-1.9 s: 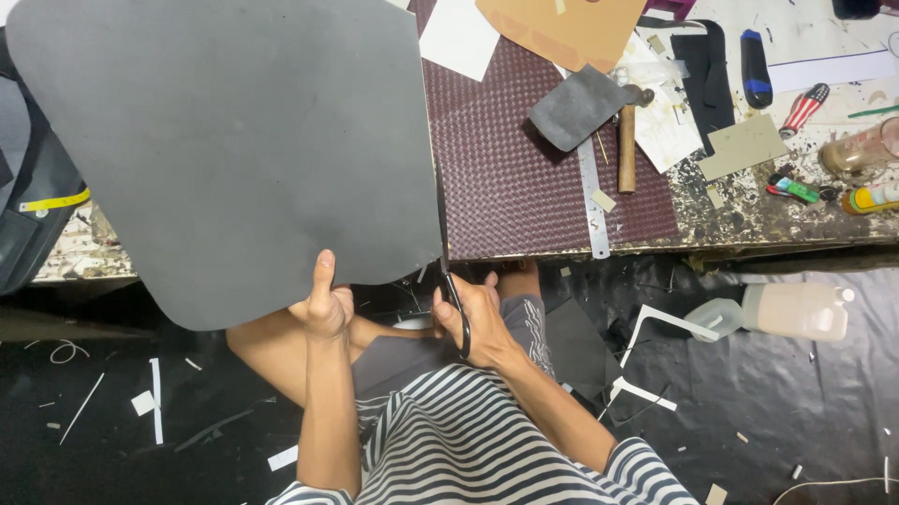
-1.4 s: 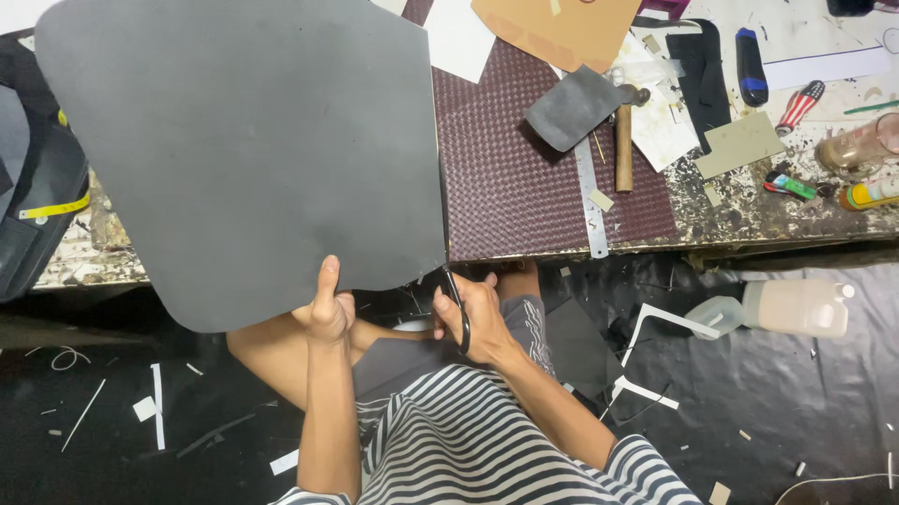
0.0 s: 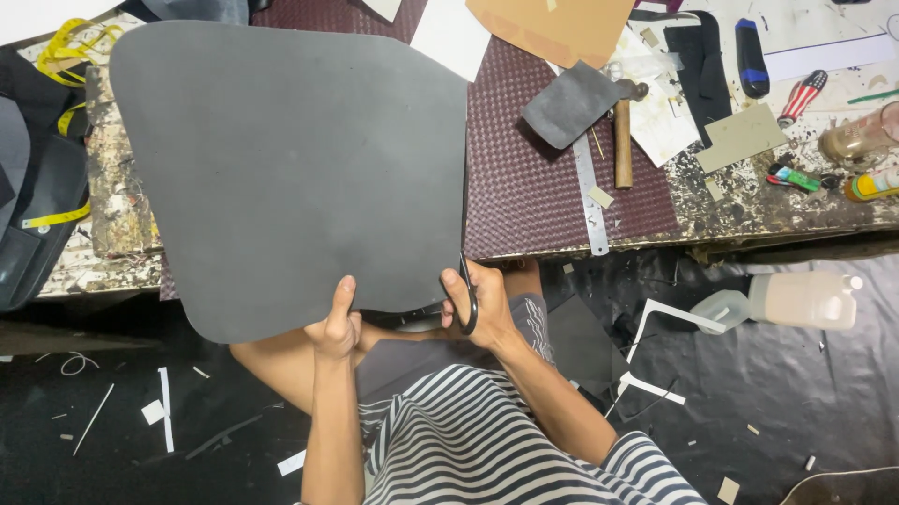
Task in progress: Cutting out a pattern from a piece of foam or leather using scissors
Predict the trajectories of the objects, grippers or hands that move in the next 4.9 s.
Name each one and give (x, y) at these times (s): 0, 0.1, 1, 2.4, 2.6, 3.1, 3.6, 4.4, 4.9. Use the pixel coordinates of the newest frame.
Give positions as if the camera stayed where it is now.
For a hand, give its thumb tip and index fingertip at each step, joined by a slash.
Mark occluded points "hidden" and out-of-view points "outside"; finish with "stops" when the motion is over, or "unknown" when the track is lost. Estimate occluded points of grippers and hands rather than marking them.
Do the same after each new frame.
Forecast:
gray and cream foam panel: (295, 175) (296, 176) (311, 190) (376, 310) (373, 297) (361, 300) (339, 249) (381, 216) (267, 201)
large black scissors: (464, 241) (464, 238) (479, 211) (543, 180) (548, 180) (539, 203) (510, 205) (516, 209) (446, 288)
left hand: (349, 284)/(310, 257) (349, 285)/(309, 259) (356, 300)/(313, 272) (304, 360)/(293, 321) (285, 337)/(274, 311) (239, 288)/(187, 240) (233, 246)/(195, 211) (410, 276)/(420, 259) (377, 258)/(397, 234)
right hand: (445, 268)/(447, 303) (445, 269)/(446, 298) (457, 253)/(465, 287) (498, 252)/(520, 240) (496, 254)/(525, 244) (489, 274)/(516, 263) (482, 281)/(498, 274) (481, 241)/(496, 248) (454, 350)/(436, 342)

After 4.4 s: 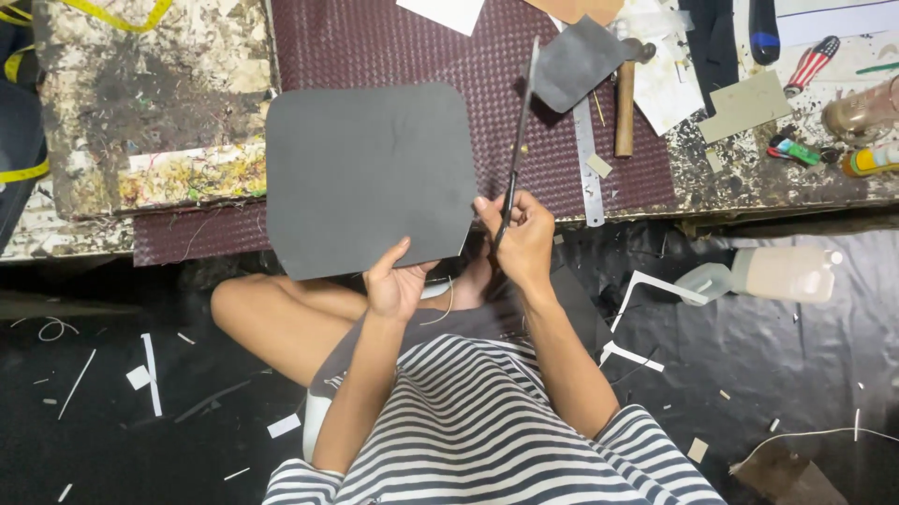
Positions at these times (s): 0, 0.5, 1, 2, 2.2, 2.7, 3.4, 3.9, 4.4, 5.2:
gray and cream foam panel: (371, 178) (246, 157) (260, 183) (268, 186) (264, 187) (338, 137) (338, 137) (338, 137) (345, 136) (308, 211)
large black scissors: (514, 175) (440, 257) (432, 252) (436, 243) (462, 236) (466, 237) (491, 231) (480, 202) (473, 206) (462, 211)
left hand: (400, 242)/(411, 225) (366, 223)/(389, 197) (365, 224)/(397, 201) (371, 222)/(402, 197) (363, 220)/(392, 194) (380, 249)/(408, 242) (368, 304)/(374, 300) (385, 229)/(403, 242) (382, 225)/(387, 237) (263, 314)/(266, 282)
right hand: (477, 208)/(491, 215) (447, 321)/(427, 312) (439, 321)/(424, 315) (431, 299)/(438, 322) (443, 282)/(446, 307) (457, 280)/(498, 253) (478, 278)/(512, 255) (463, 245)/(472, 247) (457, 242)/(463, 248) (429, 248)/(448, 250)

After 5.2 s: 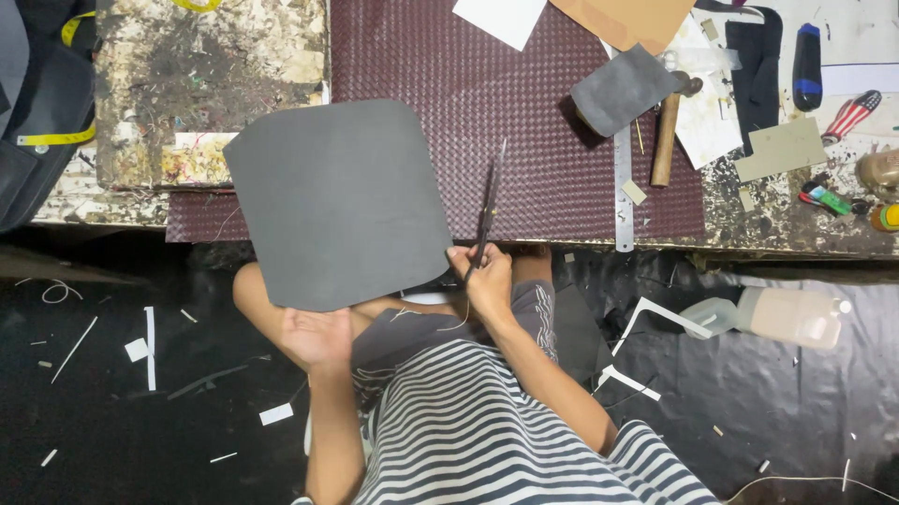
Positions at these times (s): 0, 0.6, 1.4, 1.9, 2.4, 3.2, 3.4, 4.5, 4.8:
gray and cream foam panel: (340, 203) (336, 208) (170, 87) (162, 74) (155, 76) (356, 128) (456, 185) (426, 211) (418, 211)
large black scissors: (487, 217) (480, 226) (461, 268) (463, 262) (464, 257) (572, 167) (671, 115) (687, 168) (678, 167)
left hand: (279, 301)/(285, 269) (397, 269)/(386, 261) (357, 247)/(305, 213) (360, 248)/(316, 213) (361, 248)/(335, 224) (350, 234)/(354, 203) (364, 250)/(385, 242) (305, 201)/(282, 175) (295, 206)/(271, 181)
right hand: (452, 250)/(469, 255) (443, 269)/(463, 266) (469, 345)/(439, 315) (460, 343)/(449, 311) (452, 321)/(458, 318) (498, 217)/(522, 212) (535, 172)/(575, 161) (568, 222)/(610, 217) (563, 224)/(606, 219)

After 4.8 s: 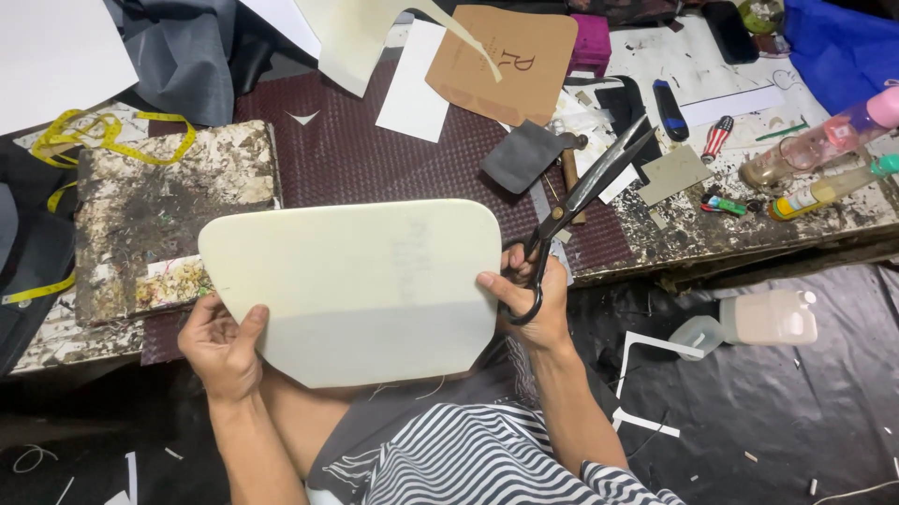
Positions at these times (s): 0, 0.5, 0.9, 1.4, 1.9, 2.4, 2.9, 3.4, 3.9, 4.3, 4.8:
gray and cream foam panel: (357, 289) (327, 296) (298, 278) (280, 259) (313, 324) (303, 338) (298, 336) (298, 336) (300, 334) (295, 332) (288, 336)
large black scissors: (558, 215) (532, 230) (507, 253) (506, 261) (514, 256) (506, 270) (460, 317) (457, 329) (455, 328) stops
left hand: (261, 309)/(239, 293) (229, 304)/(194, 264) (201, 300)/(161, 266) (190, 295)/(138, 259) (214, 321)/(184, 284) (207, 329)/(177, 286) (202, 322)/(171, 280) (201, 322)/(171, 282) (203, 323)/(173, 284) (199, 321)/(169, 278) (184, 324)/(156, 283)
right hand: (485, 278)/(520, 266) (480, 306)/(498, 296) (459, 340)/(483, 315) (459, 349)/(488, 326) (457, 339)/(480, 318) (447, 349)/(474, 331) (466, 375)/(453, 368) (452, 382)/(427, 353) (451, 380)/(434, 374) (446, 377)/(449, 389) (441, 379)/(458, 393)

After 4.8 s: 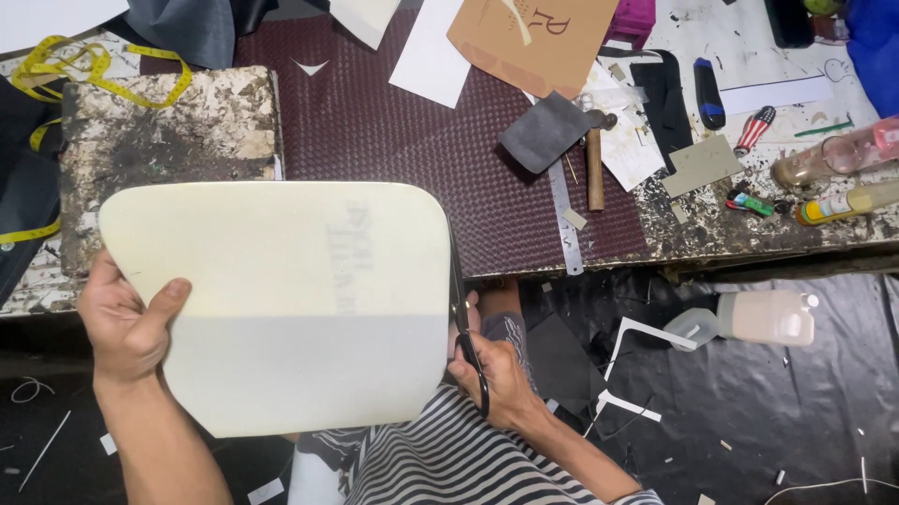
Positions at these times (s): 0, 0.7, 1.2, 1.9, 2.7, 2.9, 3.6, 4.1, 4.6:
gray and cream foam panel: (288, 304) (289, 320) (294, 331) (286, 337) (316, 336) (332, 345) (349, 373) stops
large black scissors: (459, 309) (485, 294) (470, 306) (476, 313) (548, 229) (541, 210) (477, 302) stops
left hand: (178, 287)/(148, 241) (185, 296)/(160, 246) (191, 301)/(173, 252) (185, 304)/(169, 256) (221, 308)/(214, 257) (259, 311)/(260, 253) (312, 317)/(333, 285) (324, 317)/(346, 285) (328, 316)/(349, 287)
right hand: (447, 363)/(463, 377) (478, 341)/(473, 357) (482, 369)/(467, 362) (493, 375)/(499, 375) (504, 306)/(522, 294) (487, 303)/(509, 278) (495, 366)/(499, 348) (495, 366)/(518, 357) (498, 358)/(524, 356)

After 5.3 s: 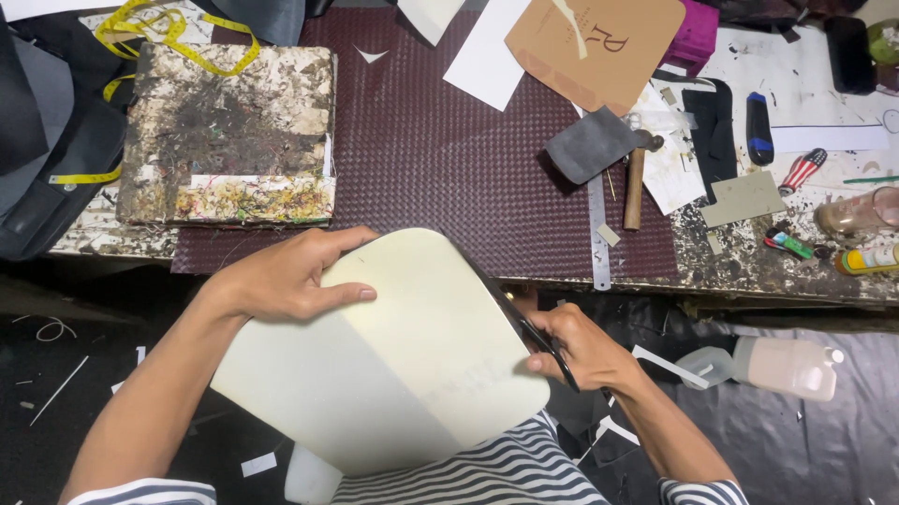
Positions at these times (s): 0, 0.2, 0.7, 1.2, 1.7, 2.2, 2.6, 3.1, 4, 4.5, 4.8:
gray and cream foam panel: (384, 353) (383, 354) (381, 353) (391, 300) (403, 190) (312, 180) (307, 177) (299, 177) (287, 177) stops
large black scissors: (508, 299) (508, 295) (540, 226) (582, 206) (584, 261) (513, 286) (504, 302) (498, 308) (495, 306) stops
left hand: (365, 287)/(390, 264) (362, 285)/(388, 261) (374, 283)/(399, 254) (203, 217)/(320, 225) (349, 279)/(332, 242) (269, 262)/(218, 205) (259, 260)/(204, 198) (252, 263)/(192, 200) (237, 257)/(180, 192) stops
right hand: (523, 361)/(541, 357) (518, 358)/(544, 354) (499, 295)/(523, 280) (530, 263)/(552, 265) (505, 270)/(526, 280) (507, 341)/(479, 333) (510, 368)/(480, 359) (511, 372)/(482, 364) (501, 376)/(499, 380) (499, 376)/(489, 375) (497, 374)/(488, 377)

